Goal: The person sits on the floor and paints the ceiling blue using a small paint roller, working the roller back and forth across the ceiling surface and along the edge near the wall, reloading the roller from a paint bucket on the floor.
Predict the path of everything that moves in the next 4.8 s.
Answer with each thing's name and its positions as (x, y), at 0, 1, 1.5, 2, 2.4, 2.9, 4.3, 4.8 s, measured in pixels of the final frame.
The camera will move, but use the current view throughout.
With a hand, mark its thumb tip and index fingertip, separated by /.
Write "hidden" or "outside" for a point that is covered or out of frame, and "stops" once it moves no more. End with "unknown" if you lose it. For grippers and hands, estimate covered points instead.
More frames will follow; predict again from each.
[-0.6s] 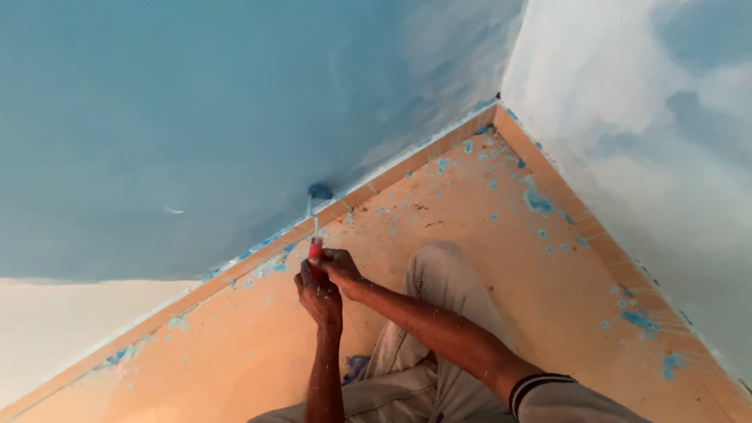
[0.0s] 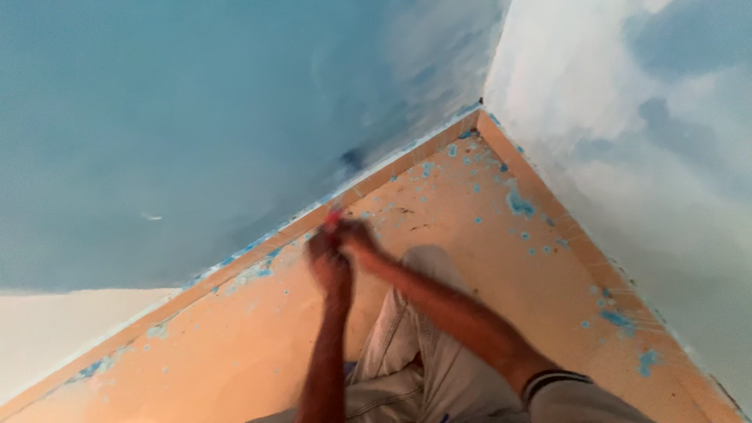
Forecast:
small paint roller with red handle: (340, 192) (320, 222) (412, 156) (344, 209) (439, 144) (328, 225) (467, 129) (416, 169)
left hand: (336, 243)/(334, 224) (310, 271)/(297, 252) (395, 203)/(383, 183) (334, 257)/(326, 236) (423, 191)/(410, 166) (322, 271)/(309, 254) (444, 181)/(433, 154) (401, 214)/(391, 192)
right hand: (324, 221)/(323, 228) (310, 252)/(307, 253) (395, 186)/(393, 188) (329, 239)/(327, 240) (424, 168)/(418, 170) (316, 254)/(317, 258) (448, 152)/(443, 158) (401, 195)/(398, 199)

